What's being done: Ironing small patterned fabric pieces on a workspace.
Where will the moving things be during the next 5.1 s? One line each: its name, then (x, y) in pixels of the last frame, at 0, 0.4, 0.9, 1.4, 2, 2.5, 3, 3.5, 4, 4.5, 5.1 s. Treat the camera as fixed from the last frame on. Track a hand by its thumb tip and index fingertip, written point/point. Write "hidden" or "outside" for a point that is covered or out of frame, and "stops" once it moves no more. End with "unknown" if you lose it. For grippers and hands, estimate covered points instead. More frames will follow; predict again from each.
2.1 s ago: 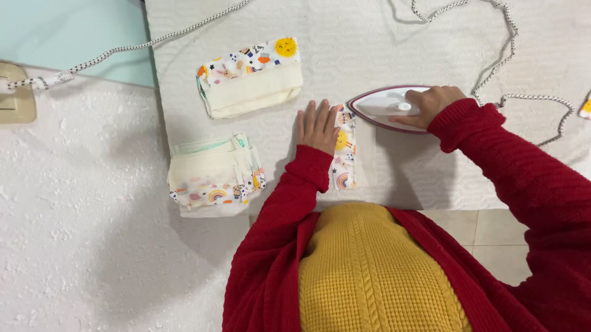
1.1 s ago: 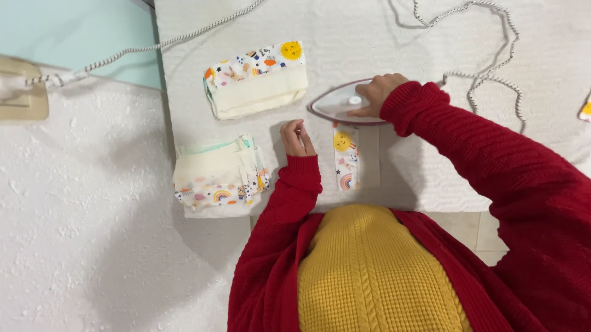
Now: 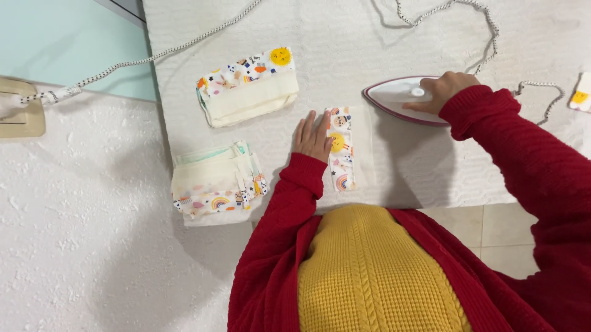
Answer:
white and magenta iron: (420, 100) (362, 107) (361, 106) (383, 115) (449, 120) stops
cream fabric piece with sun and rainbow print: (351, 148) (351, 148) (351, 148) (351, 148) (353, 149) (341, 133) (346, 147) (347, 133) (349, 135) (352, 132) (346, 133)
left hand: (331, 140)/(326, 113) (309, 134)/(299, 118) (305, 133)/(297, 117) (329, 113)/(329, 108) (343, 111)/(340, 111) (324, 107)/(315, 90) (335, 194)/(318, 166) (331, 157)/(322, 158) (344, 113)/(341, 96) (340, 120)/(330, 114) (337, 175)/(334, 179)
right hand: (404, 110)/(427, 96) (343, 118)/(366, 103) (343, 117)/(365, 105) (368, 117)/(394, 109) (426, 118)/(449, 104) (352, 167)/(348, 146) (335, 116)/(336, 97) (356, 104)/(356, 89) (363, 99)/(361, 88) (365, 117)/(374, 93) (362, 180)/(375, 159)

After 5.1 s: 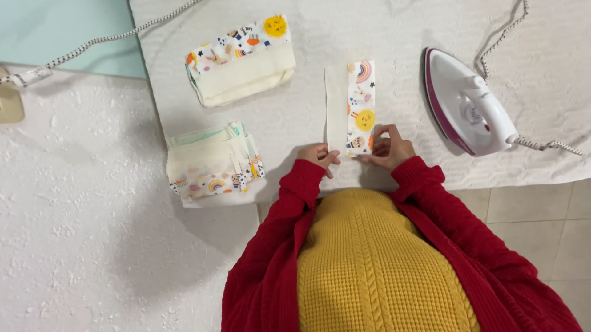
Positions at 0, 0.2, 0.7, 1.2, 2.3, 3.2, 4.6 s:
white and magenta iron: (466, 103) (466, 103) (466, 103) (466, 103) (466, 103) (466, 103) (451, 98)
cream fabric piece with sun and rainbow print: (349, 110) (347, 113) (352, 122) (351, 121) (349, 118) stops
left hand: (338, 155)/(335, 159) (337, 159)/(334, 164) (334, 94)/(325, 79) (332, 86)/(330, 82) (323, 92)/(339, 81) (321, 92)/(335, 82) (354, 109)/(352, 82)
right hand: (364, 160)/(379, 138) (366, 156)/(379, 141) (371, 89)/(374, 74) (362, 86)/(366, 80) (371, 83)/(367, 80) (359, 94)/(349, 79) (448, 90)/(472, 87)

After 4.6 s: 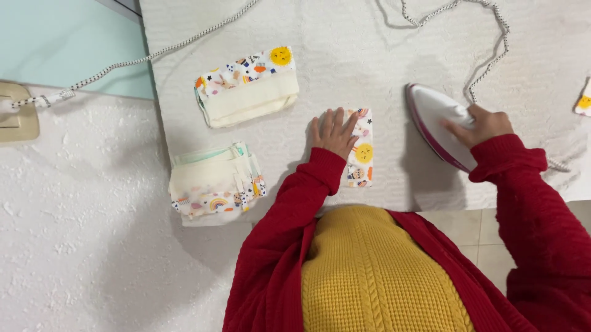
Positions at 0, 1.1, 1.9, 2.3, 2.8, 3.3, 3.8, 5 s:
white and magenta iron: (449, 129) (422, 121) (394, 113) (373, 108) (364, 105) (364, 105) (375, 111) (365, 110)
left hand: (357, 138)/(355, 113) (357, 138)/(351, 112) (344, 138)/(337, 126) (326, 142)/(318, 131) (312, 142)/(310, 132) (311, 141)/(311, 135) (316, 138)/(314, 119) (301, 134)/(296, 114)
right hand: (446, 122)/(468, 120) (410, 127)/(438, 122) (382, 124)/(408, 113) (362, 122)/(385, 108) (353, 122)/(375, 105) (350, 119)/(370, 102) (358, 120)/(383, 107) (349, 119)/(371, 105)

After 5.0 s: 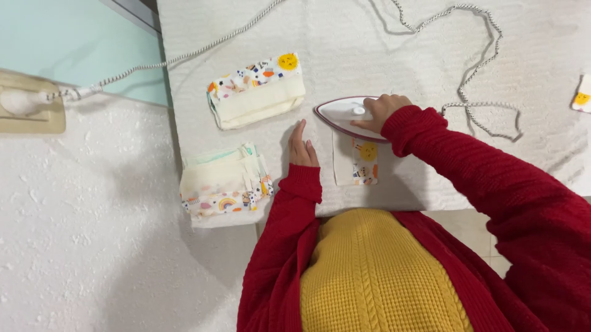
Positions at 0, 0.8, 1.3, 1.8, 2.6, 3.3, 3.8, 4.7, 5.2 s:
white and magenta iron: (368, 118) (371, 142) (393, 134) (384, 130) (415, 131) (401, 150) (402, 135) (433, 105) (433, 105)
cream fabric piece with sun and rainbow print: (356, 148) (356, 148) (356, 148) (356, 148) (356, 148) (356, 148) (356, 148) (366, 131) (263, 169)
left hand: (307, 142)/(302, 122) (302, 139)/(299, 120) (333, 132)/(326, 106) (349, 117)/(347, 90) (345, 118)/(340, 91) (360, 144)/(356, 117) (361, 127)/(358, 101) (357, 106)/(354, 103) (240, 167)/(230, 163)
right hand: (352, 126)/(373, 113) (358, 153)/(382, 145) (394, 135)/(405, 131) (382, 113)/(395, 123) (415, 120)/(431, 127) (403, 141)/(416, 148) (407, 124)/(422, 129) (392, 135)/(404, 121) (300, 164)/(296, 144)

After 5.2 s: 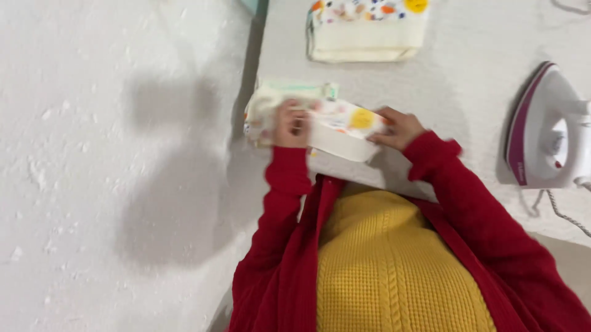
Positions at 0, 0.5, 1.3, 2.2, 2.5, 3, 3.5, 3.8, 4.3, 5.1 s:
white and magenta iron: (549, 131) (549, 131) (564, 143) outside stops
cream fabric piece with sun and rainbow print: (340, 129) (280, 127) stops
cream fabric piece with corner sun print: (368, 24) (368, 24) (351, 35) (426, 128) (436, 124) (440, 141) (433, 141) (437, 132) (439, 128) (440, 125)
left hand: (310, 117)/(302, 108) (340, 77)/(341, 70) (388, 51)/(388, 47) (395, 105)/(387, 76) (395, 106)/(392, 96) (417, 198)/(416, 191) (453, 108)/(453, 102) (442, 89)/(442, 83) (434, 83)/(436, 78) (447, 81)/(447, 77)
right hand: (369, 138)/(371, 116) (420, 106)/(425, 90) (574, 153)/outside (459, 146)/(472, 135) (468, 142)/(475, 133) (488, 122)/(477, 118) (473, 114)/(491, 92) (473, 98)/(476, 90) (474, 92)/(475, 88) (459, 88)/(467, 75)

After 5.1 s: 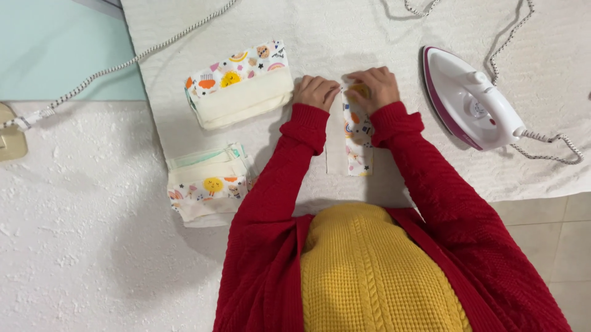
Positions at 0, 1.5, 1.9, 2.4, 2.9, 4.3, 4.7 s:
left hand: (337, 90)/(335, 86) (325, 111)/(333, 94) (337, 117)/(332, 98) (335, 118)/(334, 96) (325, 123)/(341, 96) (344, 126)/(341, 99) (339, 126)/(336, 99)
right hand: (352, 89)/(352, 77) (350, 98)/(349, 93) (349, 97)/(348, 94) (350, 97)/(348, 94) (354, 101)/(349, 95) (356, 106)/(353, 92) (352, 102)/(352, 85)

